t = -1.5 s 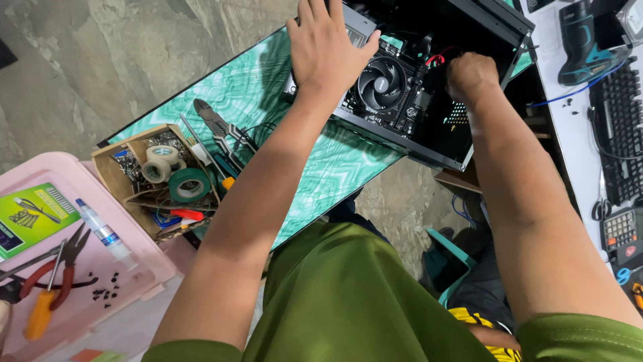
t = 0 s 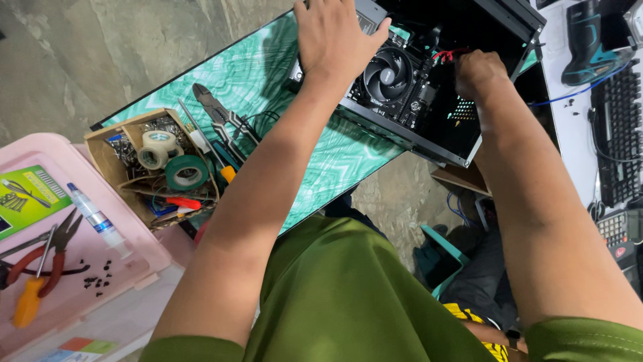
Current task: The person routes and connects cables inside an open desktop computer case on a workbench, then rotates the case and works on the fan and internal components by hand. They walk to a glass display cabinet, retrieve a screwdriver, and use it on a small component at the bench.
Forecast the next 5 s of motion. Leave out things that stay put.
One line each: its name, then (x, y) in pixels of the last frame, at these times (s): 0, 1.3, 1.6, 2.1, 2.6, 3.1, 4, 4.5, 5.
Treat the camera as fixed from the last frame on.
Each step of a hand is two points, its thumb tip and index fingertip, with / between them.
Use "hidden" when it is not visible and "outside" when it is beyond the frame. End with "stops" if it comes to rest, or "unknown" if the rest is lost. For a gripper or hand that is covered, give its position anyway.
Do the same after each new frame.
open black computer case: (427, 62) (426, 61) (426, 57) (424, 63) (424, 57) (429, 57) (397, 50) (376, 55) (382, 65)
red wire cable: (445, 55) (453, 58) (451, 57) (445, 56) (445, 56) (464, 73) (476, 89) hidden hidden
left hand: (385, 18)/outside (384, 20)/outside (384, 20)/outside (384, 19)/outside (383, 19)/outside (386, 20)/outside (360, 92)/(306, 97) (311, 74)/(272, 50) (360, 116)/(331, 95)
right hand: (460, 73)/(463, 71) (453, 80)/(453, 82) (454, 78)/(454, 78) (457, 80)/(460, 73) (453, 76)/(456, 72) (467, 59)/(461, 51) (479, 26)/(499, 6) (460, 73)/(488, 48) (463, 72)/(480, 42)

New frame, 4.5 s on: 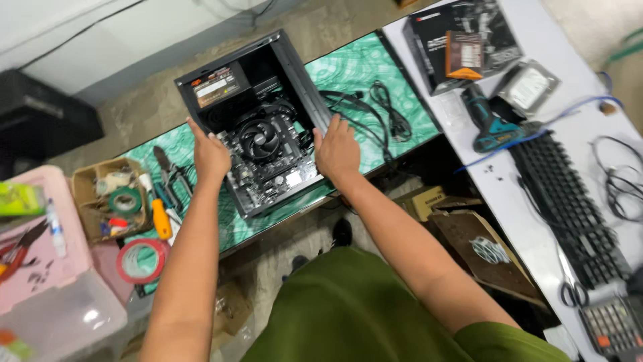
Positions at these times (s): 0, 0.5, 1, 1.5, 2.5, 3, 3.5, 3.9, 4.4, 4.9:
open black computer case: (259, 123) (261, 128) (267, 127) (271, 130) (271, 130) (269, 133) (257, 137) (252, 132) (257, 142) (251, 140)
left hand: (214, 135)/(184, 119) (242, 161)/(217, 145) (282, 168)/(256, 166) (282, 171)/(257, 170) (290, 172)/(279, 176) (352, 170)/(328, 170) (324, 181)/(300, 181) (322, 191)/(301, 192) (336, 200)/(322, 196) (312, 175)/(307, 171)
right hand: (315, 131)/(338, 115) (322, 132)/(337, 113) (361, 116)/(362, 102) (504, 84)/(543, 69) (492, 81)/(530, 58) (357, 149)/(350, 142) (324, 177)/(325, 174) (328, 131)/(306, 161) (322, 138)/(310, 165) (322, 139)/(305, 165)

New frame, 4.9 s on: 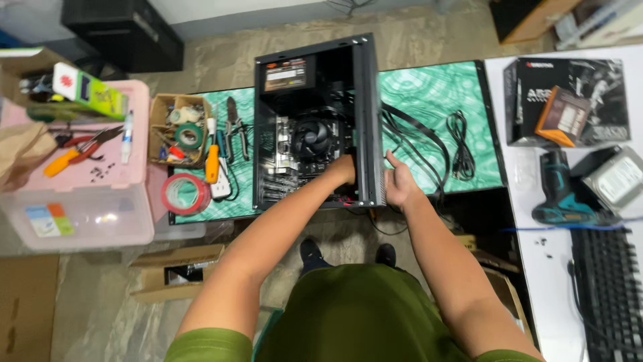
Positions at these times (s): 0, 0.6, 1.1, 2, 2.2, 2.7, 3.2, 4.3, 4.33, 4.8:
open black computer case: (318, 123) (327, 122) (334, 123) (330, 122) (327, 121) (324, 121) (329, 123) (333, 127) (334, 126) (338, 132)
left hand: (360, 177)/(357, 171) (370, 171)/(366, 168) (374, 173)/(374, 174) (372, 182)/(369, 176) (373, 174)/(373, 176) (377, 176)/(377, 178) (374, 160)/(376, 164) (350, 147)/(356, 149) (350, 152)/(355, 155) (343, 163)/(342, 157)
right hand: (385, 147)/(359, 165) (379, 144)/(370, 158) (381, 152)/(372, 160) (379, 148)/(371, 156) (384, 149)/(372, 152) (384, 155)/(371, 156) (382, 154)/(371, 158) (375, 144)/(364, 148) (374, 144)/(363, 148) (402, 132)/(399, 130)

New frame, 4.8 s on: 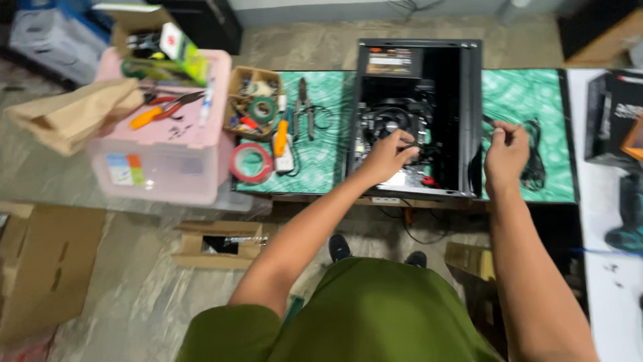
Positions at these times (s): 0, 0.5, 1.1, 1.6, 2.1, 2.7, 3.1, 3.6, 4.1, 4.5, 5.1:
hard disk drive: outside outside outside outside outside outside outside outside outside outside (392, 86)
left hand: (420, 150)/(418, 145) (419, 144)/(405, 141) (418, 144)/(414, 140) (403, 155)/(397, 150) (400, 161)/(398, 153) (400, 158)/(397, 152) (429, 152)/(426, 146) (436, 156)/(435, 151) (435, 155)/(432, 150) (444, 129)/(443, 125) (399, 92)/(404, 80)
right hand: (486, 127)/(481, 125) (409, 160)/(406, 156) (414, 154)/(412, 153) (411, 153)/(412, 152) (411, 154)/(410, 154) (408, 158)/(406, 150) (455, 139)/(452, 132) outside outside outside (385, 113)/(406, 69)

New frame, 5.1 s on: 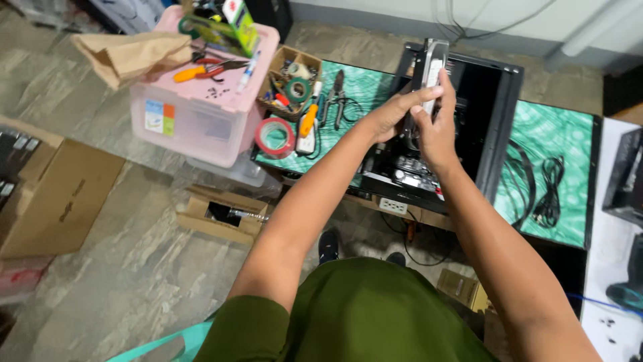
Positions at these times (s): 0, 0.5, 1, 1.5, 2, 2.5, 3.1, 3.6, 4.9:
hard disk drive: (430, 82) (368, 69) (291, 57) (284, 84) (388, 113) (438, 150) (444, 153) (470, 161) (491, 171)
coiled black SATA cable: (351, 111) (349, 110) (348, 109) (350, 92) (409, 98) (418, 92) (495, 101) (501, 159) (510, 167)
left hand: (435, 90)/(441, 85) (384, 67)/(398, 71) (320, 99)/(289, 57) (310, 126)/(277, 79) (381, 162)/(397, 107) (415, 191)/(425, 113) (412, 187)/(425, 111) (425, 199)/(445, 111) (442, 211)/(464, 118)
right hand: (416, 110)/(446, 72) (389, 83)/(387, 64) (340, 92)/(344, 76) (351, 80)/(347, 81) (413, 89)/(401, 93) (448, 103)/(439, 104) (523, 103)/(522, 102) (506, 158)/(512, 142) (503, 177)/(518, 164)

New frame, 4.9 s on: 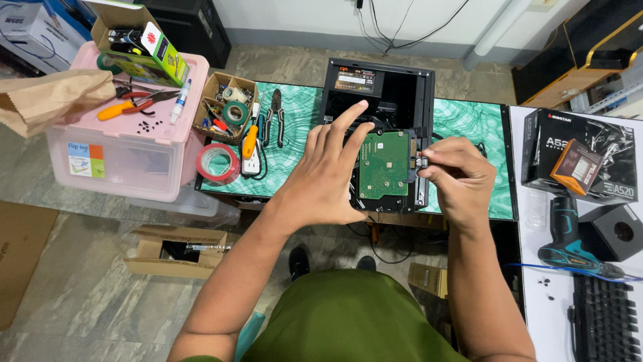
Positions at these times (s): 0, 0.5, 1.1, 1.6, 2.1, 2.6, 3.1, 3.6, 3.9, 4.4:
hard disk drive: (384, 169) (382, 172) (382, 177) (385, 173) (392, 163) (393, 153) (388, 150) (386, 149) stops
coiled black SATA cable: (428, 161) (424, 170) (425, 168) (426, 170) (433, 164) (429, 207) (411, 200) (404, 198) (401, 195) (398, 194)
left hand: (370, 211)/(368, 124) (370, 212)/(369, 127) (374, 212)/(371, 128) (374, 209)/(372, 126) (384, 190)/(377, 114) (361, 167)/(380, 107) (349, 149)/(383, 107) (349, 150)/(381, 108) (347, 155)/(379, 109) (363, 167)/(377, 113)
right hand: (419, 171)/(427, 157) (419, 177)/(427, 173) (423, 168)/(421, 158) (425, 171)/(425, 163) (429, 169)/(442, 159) (447, 155)/(446, 156) (439, 149)/(446, 164) (436, 149)/(443, 163) (431, 150)/(429, 160) (425, 153)/(421, 170)

